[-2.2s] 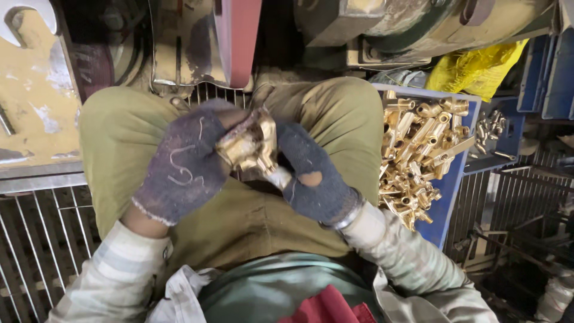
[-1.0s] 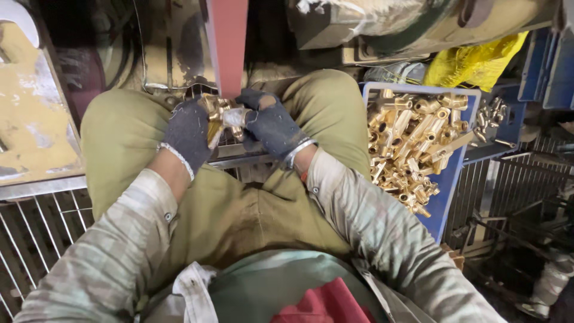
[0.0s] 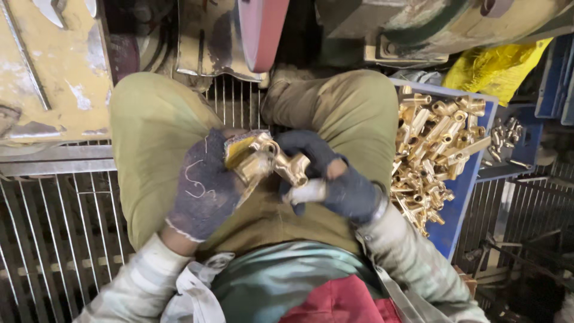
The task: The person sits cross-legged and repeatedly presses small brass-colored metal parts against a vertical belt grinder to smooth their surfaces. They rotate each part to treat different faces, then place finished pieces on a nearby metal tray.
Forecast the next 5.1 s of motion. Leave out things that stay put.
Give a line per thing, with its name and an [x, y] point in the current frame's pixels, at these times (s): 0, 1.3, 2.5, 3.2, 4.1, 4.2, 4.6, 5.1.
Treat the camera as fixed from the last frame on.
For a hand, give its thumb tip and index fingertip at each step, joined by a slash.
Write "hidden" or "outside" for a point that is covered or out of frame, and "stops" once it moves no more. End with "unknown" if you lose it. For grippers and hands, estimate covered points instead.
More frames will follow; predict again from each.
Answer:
brass valve fitting: [280, 160] [280, 112] [253, 80] [245, 86] [249, 81] [249, 80] [256, 79] [282, 101]
left hand: [266, 163]/[258, 136] [252, 130]/[257, 110] [214, 81]/[215, 72] [219, 101]/[219, 84] [237, 90]/[229, 79] [238, 91]/[228, 83] [232, 89]/[226, 81] [258, 118]/[244, 97]
right hand: [299, 193]/[284, 146] [281, 129]/[280, 95] [254, 85]/[259, 48] [249, 90]/[251, 77] [268, 75]/[262, 57] [270, 71]/[261, 60] [271, 62]/[264, 73] [304, 103]/[296, 85]

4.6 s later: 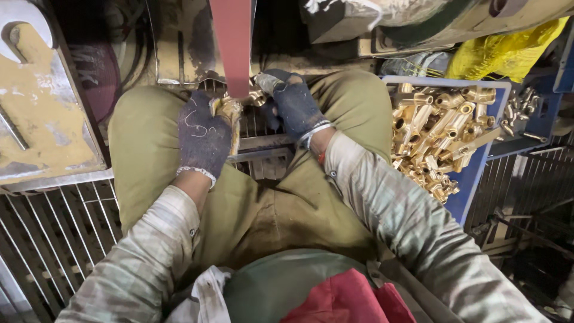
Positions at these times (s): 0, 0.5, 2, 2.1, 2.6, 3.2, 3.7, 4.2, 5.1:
brass valve fitting: [247, 98] [274, 132] [240, 107] [240, 106] [274, 146] [274, 196] [249, 124] [228, 97] [226, 109]
left hand: [222, 109]/[216, 102] [250, 151]/[233, 130] [208, 120]/[207, 108] [208, 125]/[208, 111] [228, 150]/[226, 128] [250, 204]/[246, 179] [225, 137]/[206, 116] [212, 113]/[204, 110] [201, 125]/[201, 106]
right hand: [261, 80]/[255, 91] [297, 136]/[287, 113] [253, 100]/[248, 85] [252, 102]/[248, 100] [318, 132]/[301, 106] [292, 207]/[294, 175] [268, 125]/[274, 106] [242, 108]/[253, 93] [257, 123]/[265, 101]

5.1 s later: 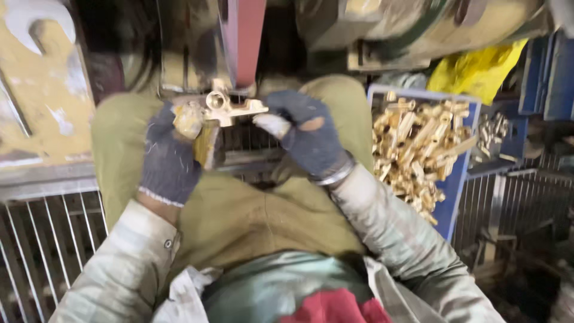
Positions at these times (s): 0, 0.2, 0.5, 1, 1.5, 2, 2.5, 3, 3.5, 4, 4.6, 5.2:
brass valve fitting: [229, 108] [246, 132] [240, 104] [232, 103] [238, 103] [248, 116] outside [44, 62] [39, 65] hidden hidden hidden
brass valve fitting: hidden hidden hidden hidden hidden hidden hidden hidden hidden [279, 257] [277, 185] [248, 123]
left hand: [203, 123]/[204, 105] [208, 141]/[200, 115] [202, 117]/[200, 98] [207, 114]/[202, 107] [203, 114]/[206, 109] [240, 133]/[226, 114] [41, 85]/[32, 79] [26, 69]/[23, 60] [53, 72]/[17, 60] [167, 188]/[181, 162] [249, 192]/[259, 168] [229, 111]/[227, 106]
right hand: [258, 119]/[265, 100] [285, 141]/[282, 113] [268, 106]/[269, 90] [257, 86]/[256, 97] [262, 92]/[261, 100] [285, 109]/[282, 112] [270, 117]/[234, 124] [237, 104]/[213, 110] [227, 134]/[202, 129] [284, 240]/[266, 226] [271, 202]/[278, 160] [241, 148]/[240, 114]

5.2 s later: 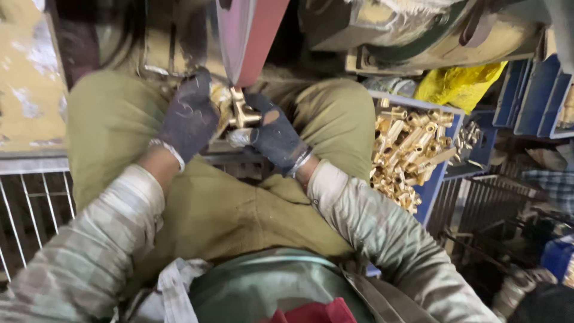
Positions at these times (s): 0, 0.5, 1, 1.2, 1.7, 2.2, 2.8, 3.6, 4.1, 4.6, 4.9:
brass valve fitting: [241, 111] [236, 111] [240, 125] [260, 165] [276, 191] [248, 125] [229, 110] [268, 180] [274, 185] [247, 108] [221, 91]
left hand: [222, 97]/[220, 91] [215, 95]/[216, 90] [221, 118]/[209, 102] [260, 179]/[247, 142] [264, 194]/[271, 162] [223, 118]/[228, 110] [221, 126]/[222, 112] [238, 169]/[234, 154] [230, 197]/[239, 162] [218, 118]/[211, 103] [180, 104]/[179, 88]
right hand: [233, 138]/[233, 101] [231, 128]/[225, 116] [244, 152]/[235, 135] [251, 205]/[252, 163] [276, 222]/[282, 178] [245, 151]/[257, 102] [237, 122]/[234, 101] [299, 220]/[287, 154] [279, 205]/[285, 174] [261, 117]/[269, 95] [233, 100]/[246, 87]

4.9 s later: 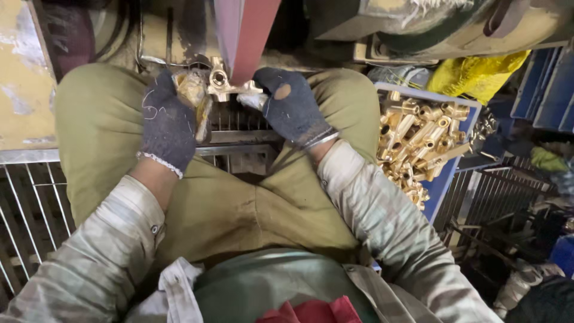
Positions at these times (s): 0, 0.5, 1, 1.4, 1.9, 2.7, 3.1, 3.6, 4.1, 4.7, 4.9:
brass valve fitting: [228, 85] [224, 90] [233, 117] [260, 122] [241, 86] [241, 91] [280, 142] [290, 174] [282, 144] [252, 89] [246, 89]
left hand: [186, 98]/[184, 82] [190, 78]/[193, 78] [183, 122]/[191, 109] [222, 137]/[218, 109] [207, 106]/[204, 94] [204, 102]/[198, 87] [242, 182]/[246, 154] [255, 178]/[257, 154] [238, 156]/[237, 134] [223, 96]/[218, 86] [224, 96]/[219, 81]
right hand: [241, 96]/[254, 81] [236, 102]/[256, 101] [271, 141]/[273, 120] [297, 135]/[294, 106] [272, 72]/[266, 82] [279, 87]/[270, 84] [326, 144]/[308, 113] [314, 146]/[295, 160] [289, 164]/[293, 130] [257, 100]/[266, 73] [265, 95]/[264, 76]

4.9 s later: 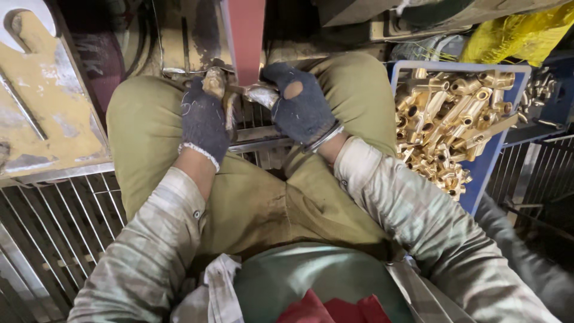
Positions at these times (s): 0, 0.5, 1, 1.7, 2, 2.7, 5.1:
brass valve fitting: [247, 90] [262, 80] [252, 87] [256, 85] [258, 88] [245, 98] hidden
left hand: [227, 99]/[221, 84] [226, 107]/[214, 76] [222, 109]/[225, 79] [228, 97]/[221, 92] [226, 103]/[225, 95] [206, 110]/[211, 97] [257, 107]/[263, 85]
right hand: [265, 93]/[262, 73] [267, 97]/[276, 66] [264, 92]/[267, 61] [269, 66]/[274, 86] [273, 71]/[282, 98] [261, 103]/[260, 75] unknown

